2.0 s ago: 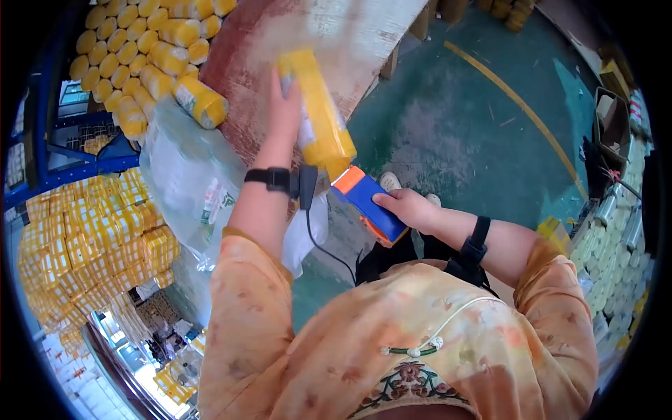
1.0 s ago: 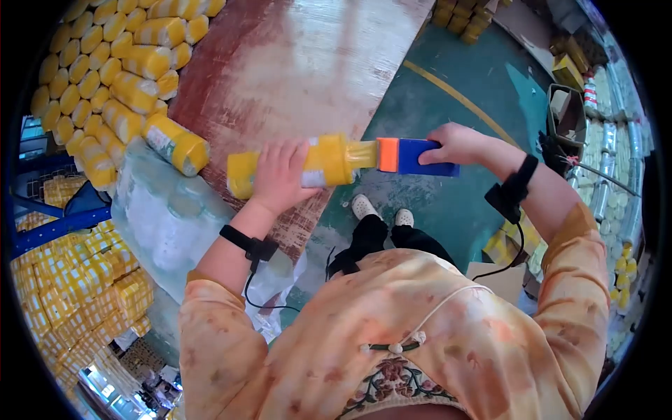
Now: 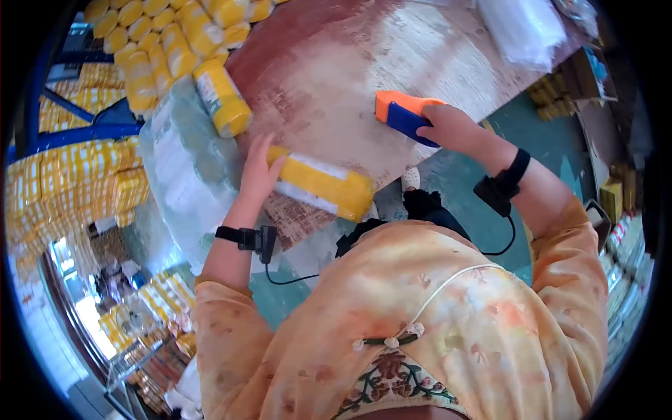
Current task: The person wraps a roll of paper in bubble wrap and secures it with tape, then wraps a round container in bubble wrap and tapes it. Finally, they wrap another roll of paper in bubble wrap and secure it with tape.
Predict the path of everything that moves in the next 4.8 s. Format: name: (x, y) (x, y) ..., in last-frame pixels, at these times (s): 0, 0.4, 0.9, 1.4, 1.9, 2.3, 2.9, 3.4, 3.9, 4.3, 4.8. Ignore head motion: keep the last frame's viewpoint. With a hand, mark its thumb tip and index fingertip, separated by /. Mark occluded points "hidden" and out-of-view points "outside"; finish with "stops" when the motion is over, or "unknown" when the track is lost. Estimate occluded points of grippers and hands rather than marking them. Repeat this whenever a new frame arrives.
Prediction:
yellow-taped wrapped canister: (319, 184) (314, 181) (313, 179) (323, 172) (271, 78) (243, 71) stops
orange and blue tape dispenser: (410, 117) (380, 96) stops
green and white labeled canister: hidden hidden hidden hidden hidden hidden hidden hidden (174, 222) (189, 226) (226, 251)
left hand: (279, 158)/(270, 136) (271, 145)/(273, 144) (264, 142)/(267, 148) (269, 161)/(257, 143) (198, 299)/(191, 290) (209, 273)/(200, 266) (211, 204)/(189, 188) (221, 238)/(196, 225) (221, 247)/(215, 236) (190, 242)/(195, 230) (222, 247)/(226, 231)
right hand: (420, 133)/(426, 121) (362, 217)/(324, 191) (350, 226)/(312, 200) (330, 217)/(311, 164) (253, 102)/(260, 94) (248, 108)/(240, 89) (260, 203)/(252, 193) (260, 238)/(249, 232) (198, 238)/(175, 219) (212, 237)/(196, 206) (247, 274)/(231, 223)

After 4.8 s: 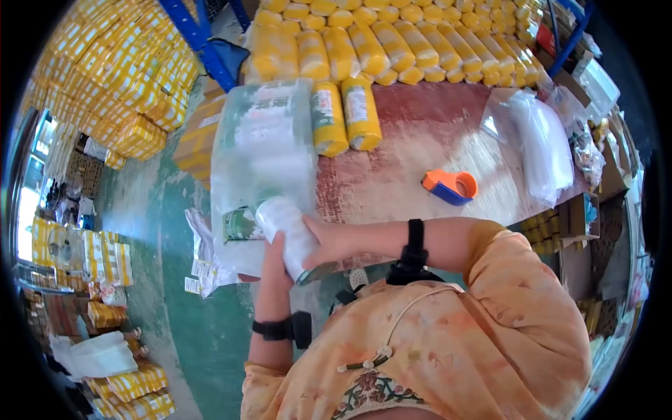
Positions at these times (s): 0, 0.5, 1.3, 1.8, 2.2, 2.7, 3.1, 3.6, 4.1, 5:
green and white labeled canister: (289, 237) (363, 270) (390, 197) (387, 200) (387, 200) (387, 200) (387, 200) (387, 200) (385, 202) (501, 193)
clear bubble wrap sheet: (507, 119) (507, 119) (512, 121) (491, 115) (440, 130) (434, 221) (433, 232) (339, 320) (343, 333) (408, 161)
left hand: (280, 233)/(282, 224) (340, 301)/(358, 264) (393, 206)/(364, 191) (473, 181)/(459, 139) (469, 138)/(464, 127) (408, 205)/(418, 175) (386, 264)/(373, 255) (318, 337)/(317, 339) (323, 339)/(318, 344) (429, 143)/(423, 143)
right hand: (308, 267)/(307, 216) (480, 201)/(476, 185) (519, 149)/(522, 148) (502, 108)/(497, 112) (509, 129)/(494, 117) (459, 195)/(448, 205) (445, 221)/(447, 217) (348, 317)/(344, 310) (384, 223)/(395, 178) (544, 197)/(491, 182)

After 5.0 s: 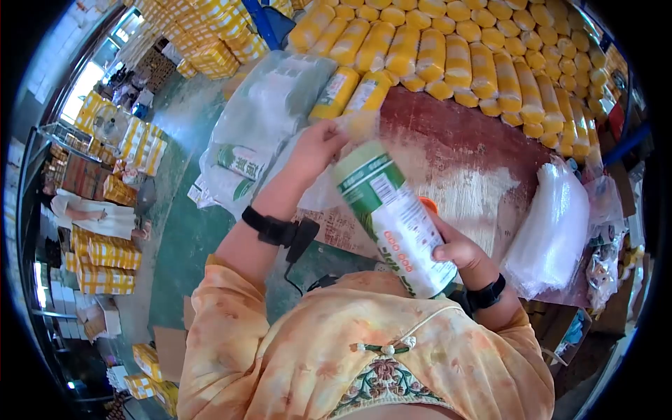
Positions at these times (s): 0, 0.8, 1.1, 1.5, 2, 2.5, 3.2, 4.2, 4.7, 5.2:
green and white labeled canister: (396, 222) (343, 198) (322, 204) (319, 216) (310, 214) (290, 197) (285, 204) (306, 201) (314, 197) (317, 198)
clear bubble wrap sheet: (338, 152) (319, 141) (294, 150) (294, 152) (291, 162) (272, 183) (282, 204) (308, 204) (313, 199) (310, 199)
left hand: (346, 139)/(344, 138) (304, 171)/(296, 168) (279, 177)/(315, 173) (287, 192)/(317, 189) (289, 207)/(315, 206) (264, 216)/(301, 237) (268, 196)/(269, 188) (276, 203)/(278, 199) (271, 206)/(271, 198) (316, 207)/(329, 188)
right hand: (441, 256)/(404, 209) (364, 220)/(354, 185) (336, 226)/(333, 198) (320, 170)/(315, 151) (326, 211)/(331, 204) (282, 163)/(287, 169) (272, 173)/(279, 162) (332, 195)/(329, 184) (345, 188)/(341, 181) (348, 198)/(346, 195)

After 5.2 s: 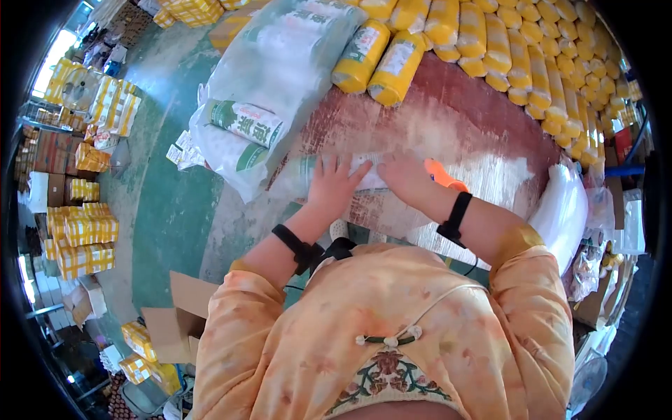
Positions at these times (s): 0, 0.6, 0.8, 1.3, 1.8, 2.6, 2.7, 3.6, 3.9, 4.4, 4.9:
orange and blue tape dispenser: (445, 177) (440, 183) (438, 182) (437, 179) (405, 178) (401, 188) (405, 195) (394, 144) (398, 186) (417, 177) (410, 162)
green and white labeled canister: (349, 173) (357, 158) (359, 156) (352, 159) (341, 159) (359, 143) (362, 154) (342, 138) (345, 138) (358, 154) (347, 140)
clear bubble wrap sheet: (341, 174) (357, 158) (359, 156) (350, 159) (339, 159) (359, 143) (362, 154) (342, 138) (345, 138) (358, 154) (347, 140)
left hand: (348, 184)/(366, 164) (349, 176)/(374, 153) (351, 170)/(375, 149) (352, 169)/(373, 155) (353, 171)/(370, 151) (363, 156)/(372, 119) (365, 166)/(372, 129) (348, 160)/(359, 123) (350, 155)/(357, 120) (360, 140)/(352, 111) (355, 157)/(362, 119)
right hand: (388, 176)/(384, 173) (444, 185)/(458, 181) (438, 192)/(456, 185) (435, 208)/(443, 201) (411, 179)/(404, 188) (407, 190)/(402, 201) (410, 198)/(404, 208) (398, 138)/(389, 154) (404, 184)/(394, 197) (426, 173)/(411, 182) (420, 153)/(409, 162)

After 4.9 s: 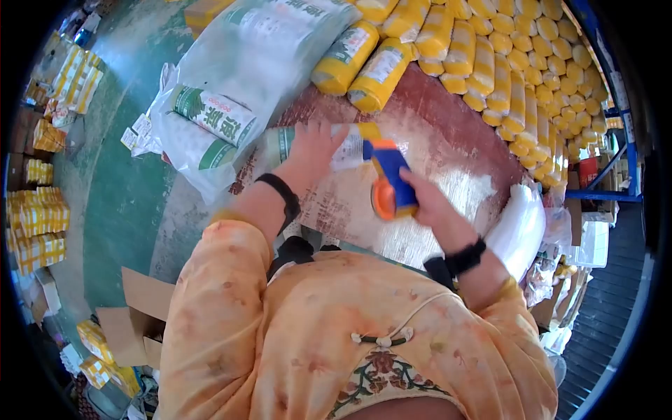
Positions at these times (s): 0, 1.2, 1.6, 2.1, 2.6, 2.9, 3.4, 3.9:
orange and blue tape dispenser: (392, 180) (391, 184) (381, 222) (375, 221) (355, 218) (391, 220) (335, 209) (345, 210)
green and white labeled canister: (323, 146) (346, 142) (348, 153) (352, 156) (345, 148) (342, 159) (308, 151) (303, 149)
clear bubble wrap sheet: (323, 146) (346, 142) (348, 153) (352, 156) (345, 148) (342, 159) (308, 151) (303, 149)
left hand: (330, 165)/(342, 126) (341, 165)/(334, 122) (340, 178)/(332, 132) (337, 186)/(322, 165) (354, 167)/(341, 116) (345, 165)/(335, 114) (317, 166)/(295, 118) (311, 169)/(281, 127)
right hand: (402, 171)/(388, 177) (392, 186)/(393, 193) (398, 222)/(382, 223) (384, 223)/(381, 227) (359, 221)/(362, 218) (396, 223)/(395, 222) (341, 215)/(337, 207) (343, 210)/(352, 208)

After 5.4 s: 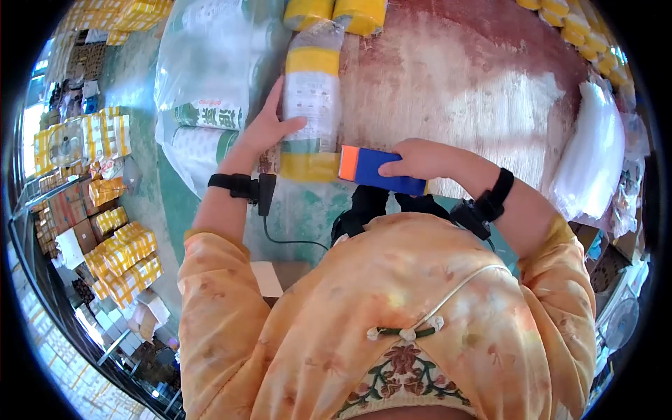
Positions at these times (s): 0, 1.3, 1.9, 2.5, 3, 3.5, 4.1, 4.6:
orange and blue tape dispenser: (382, 171) (361, 167) (376, 192) (430, 83) stops
green and white labeled canister: (311, 108) (306, 110) (302, 112) (307, 106) (304, 120) (343, 136) (373, 132) (377, 140)
clear bubble wrap sheet: (311, 108) (306, 110) (302, 112) (307, 106) (304, 118) (343, 136) (373, 132) (377, 140)
left hand: (306, 122)/(287, 79) (310, 128)/(285, 86) (303, 125)/(282, 87) (319, 106)/(278, 70) (332, 180)/(299, 113) (361, 175)/(330, 104) (379, 176)/(336, 99) (376, 174)/(342, 94)
right hand: (383, 173)/(397, 168) (346, 167)/(366, 162) (366, 183)/(375, 195) (345, 111)/(347, 99) (356, 169)/(348, 100) (418, 173)/(361, 177) (414, 97)/(420, 76) (465, 179)/(451, 174)

